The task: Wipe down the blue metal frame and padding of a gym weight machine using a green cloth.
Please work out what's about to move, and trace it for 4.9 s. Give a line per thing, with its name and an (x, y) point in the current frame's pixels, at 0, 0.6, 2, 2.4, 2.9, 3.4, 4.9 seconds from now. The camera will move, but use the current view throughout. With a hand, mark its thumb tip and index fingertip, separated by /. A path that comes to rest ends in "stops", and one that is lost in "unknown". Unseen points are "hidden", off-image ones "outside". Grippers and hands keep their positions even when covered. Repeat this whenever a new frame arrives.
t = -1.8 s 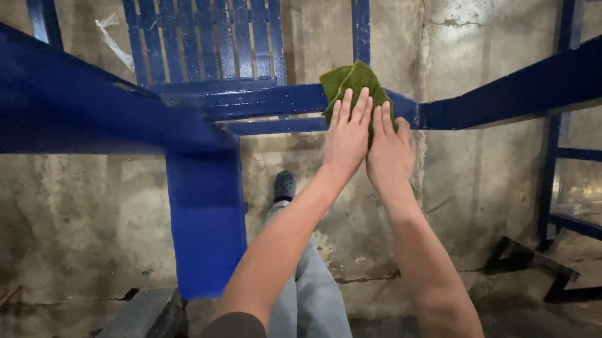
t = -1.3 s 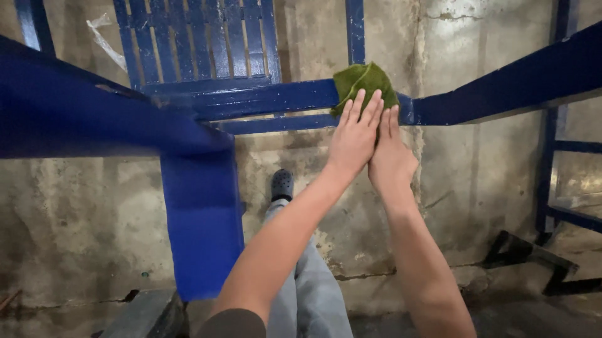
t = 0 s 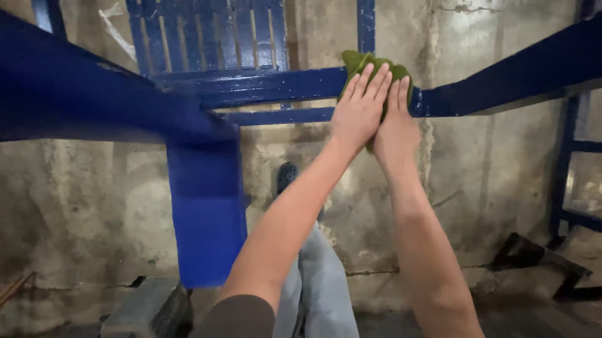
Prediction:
green cloth: (374, 82) (367, 80) (256, 93) (218, 96) (216, 99) (148, 273) outside
left hand: (379, 99)/(387, 71) (375, 98)/(381, 71) (267, 113)/(259, 87) (237, 121)/(225, 97) (229, 117)/(225, 96) (131, 266)/(134, 243) outside
right hand: (378, 118)/(398, 78) (377, 108)/(392, 76) (280, 128)/(271, 91) (251, 135)/(232, 101) (242, 145)/(226, 108) (158, 272)/(143, 246) outside

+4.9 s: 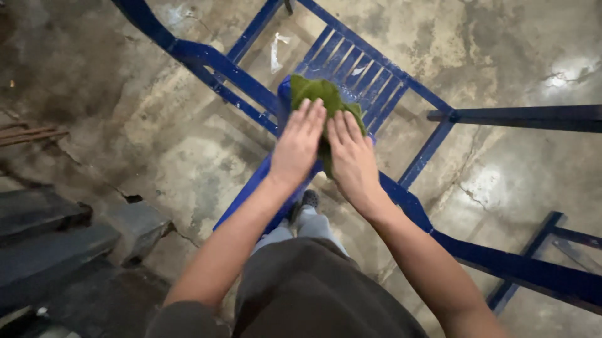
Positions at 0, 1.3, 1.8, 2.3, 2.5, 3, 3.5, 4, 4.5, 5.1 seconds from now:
green cloth: (325, 115) (325, 111) (322, 108) (318, 112) (312, 110) (324, 116) (325, 120) (301, 97) (332, 111) (315, 97)
left hand: (314, 135)/(321, 108) (323, 123)/(332, 98) (326, 130)/(331, 107) (325, 138)/(327, 112) (307, 128)/(310, 102) (312, 142)/(323, 116) (320, 151)/(332, 124) (301, 122)/(302, 98) (332, 141)/(331, 115) (321, 126)/(329, 101)
right hand: (337, 151)/(332, 118) (343, 128)/(338, 104) (339, 135)/(341, 112) (334, 143)/(337, 118) (317, 141)/(319, 108) (327, 157)/(333, 123) (339, 165)/(341, 128) (314, 133)/(310, 100) (362, 155)/(341, 122) (342, 145)/(334, 104)

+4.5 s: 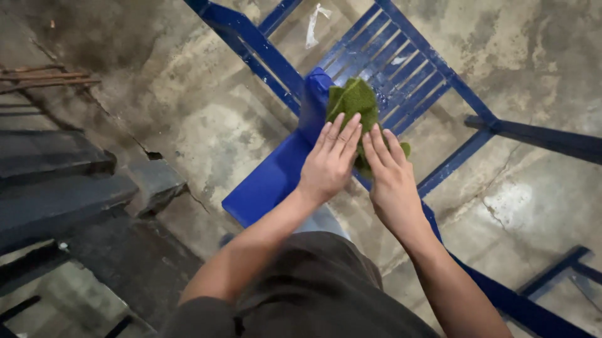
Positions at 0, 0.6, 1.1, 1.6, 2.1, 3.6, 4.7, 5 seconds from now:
green cloth: (359, 120) (344, 102) (330, 95) (330, 90) (328, 95) (334, 132) (338, 129) (330, 133)
left hand: (354, 152)/(358, 125) (345, 134)/(358, 109) (311, 114)/(337, 91) (308, 109)/(331, 85) (312, 114)/(332, 92) (329, 138)/(347, 122) (329, 145)/(350, 134) (314, 159)/(335, 149)
right hand: (382, 173)/(367, 135) (362, 160)/(363, 114) (327, 141)/(338, 102) (328, 132)/(338, 97) (323, 134)/(335, 100) (336, 156)/(350, 140) (344, 154)/(359, 144) (336, 157)/(346, 151)

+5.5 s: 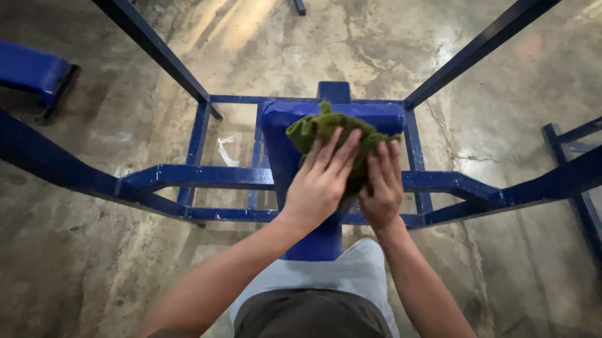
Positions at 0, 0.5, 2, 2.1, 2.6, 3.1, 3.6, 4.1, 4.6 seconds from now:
green cloth: (342, 146) (303, 133) (337, 161) (338, 159) (330, 159) (305, 177) (301, 180) (319, 188) (328, 193)
left hand: (343, 176)/(354, 144) (300, 151)/(294, 122) (338, 184)/(349, 160) (340, 183)/(352, 159) (331, 185)/(341, 165) (305, 195)/(311, 179) (303, 202)/(308, 181) (311, 202)/(319, 181) (325, 209)/(336, 188)
right hand: (370, 175)/(367, 152) (332, 149)/(318, 120) (353, 180)/(356, 159) (355, 175)/(362, 156) (345, 181)/(349, 158) (323, 199)/(323, 174) (322, 204)/(322, 179) (326, 202)/(335, 180) (341, 205)/(349, 186)

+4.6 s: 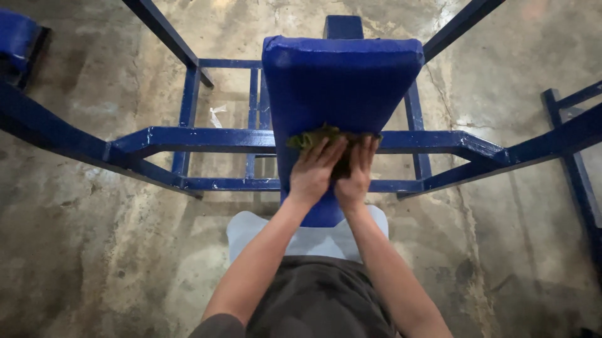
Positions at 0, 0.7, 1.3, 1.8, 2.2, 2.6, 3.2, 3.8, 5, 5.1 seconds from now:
green cloth: (335, 149) (317, 159) (321, 151) (329, 144) (313, 135) (325, 138) (323, 141) (326, 142) (327, 132) (325, 131)
left hand: (331, 166)/(343, 143) (304, 172)/(313, 149) (312, 166)/(314, 139) (321, 162)/(328, 135) (314, 152)/(314, 128) (314, 153)/(322, 129) (320, 153)/(320, 129) (321, 159)/(329, 136) (324, 148)/(334, 126) (323, 149)/(330, 131)
right hand: (348, 162)/(357, 141) (340, 171)/(333, 149) (334, 158)/(332, 136) (348, 153)/(346, 133) (327, 148)/(322, 130) (343, 150)/(343, 127) (338, 149)/(330, 127) (338, 161)/(337, 135) (336, 148)/(343, 123) (334, 149)/(340, 125)

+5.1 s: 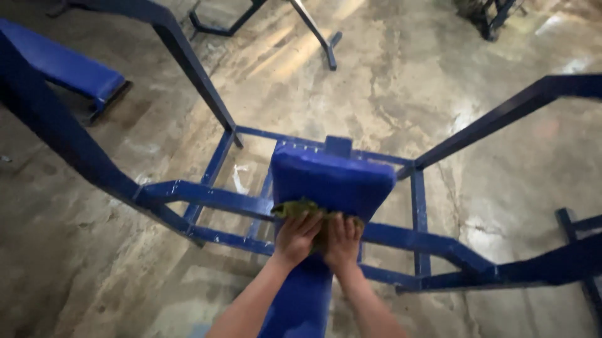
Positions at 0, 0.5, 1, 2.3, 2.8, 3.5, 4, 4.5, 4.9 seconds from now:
green cloth: (318, 221) (316, 225) (316, 220) (305, 247) (304, 244) (312, 242) (305, 254) (307, 248) (299, 253)
left hand: (312, 236)/(321, 222) (311, 236)/(319, 223) (312, 238)/(319, 221) (303, 256)/(309, 241) (309, 251)/(313, 239) (314, 256)/(328, 247) (310, 259)/(322, 249) (308, 249)/(315, 237) (298, 253)/(301, 240)
right hand: (324, 237)/(332, 218) (326, 243)/(328, 223) (321, 242)/(332, 218) (314, 245)/(326, 234) (313, 245)/(326, 238) (324, 244)/(342, 241) (319, 257)/(334, 254) (317, 246)/(330, 240) (308, 252)/(316, 242)

